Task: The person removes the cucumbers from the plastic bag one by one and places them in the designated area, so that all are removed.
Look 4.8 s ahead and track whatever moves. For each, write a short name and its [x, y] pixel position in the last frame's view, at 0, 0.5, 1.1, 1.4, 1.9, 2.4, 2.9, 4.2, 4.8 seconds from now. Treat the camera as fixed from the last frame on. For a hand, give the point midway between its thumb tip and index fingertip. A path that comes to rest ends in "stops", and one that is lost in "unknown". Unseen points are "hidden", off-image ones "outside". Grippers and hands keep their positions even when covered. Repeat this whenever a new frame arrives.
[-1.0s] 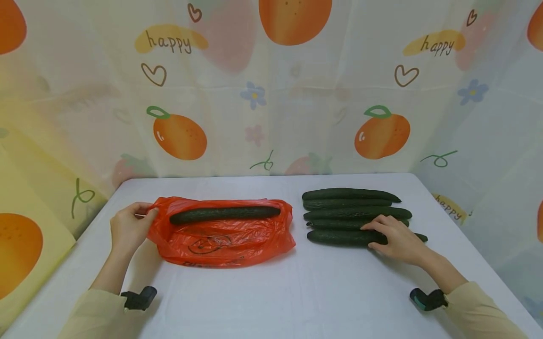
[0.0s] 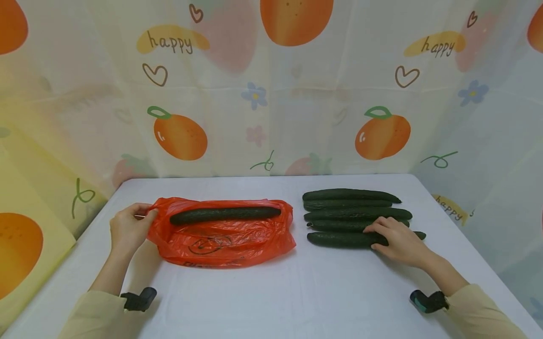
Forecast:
right hand: [362, 240] [361, 238] [354, 228] [339, 220] [305, 211] [277, 205] [246, 205] [223, 211] [227, 210]

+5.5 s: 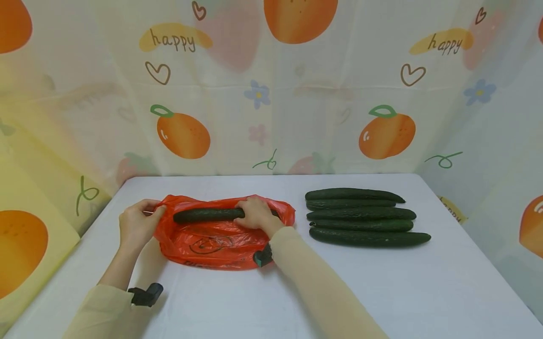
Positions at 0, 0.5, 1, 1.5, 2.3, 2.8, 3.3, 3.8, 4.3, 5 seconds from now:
dark green cucumber: [227, 215] [227, 216] [224, 214] [218, 211] [207, 208] [215, 205] [245, 200] [283, 199] [322, 215] [368, 236]
right hand: [231, 214] [229, 216] [229, 214] [227, 211] [214, 208] [223, 205] [252, 200] [290, 199] [325, 214] [369, 237]

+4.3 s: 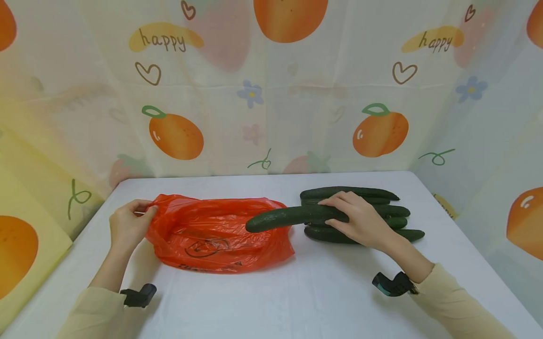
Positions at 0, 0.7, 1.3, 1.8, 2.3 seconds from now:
dark green cucumber: [316, 214] [362, 234] [373, 246] stops
right hand: [319, 213] [364, 235] [370, 247] stops

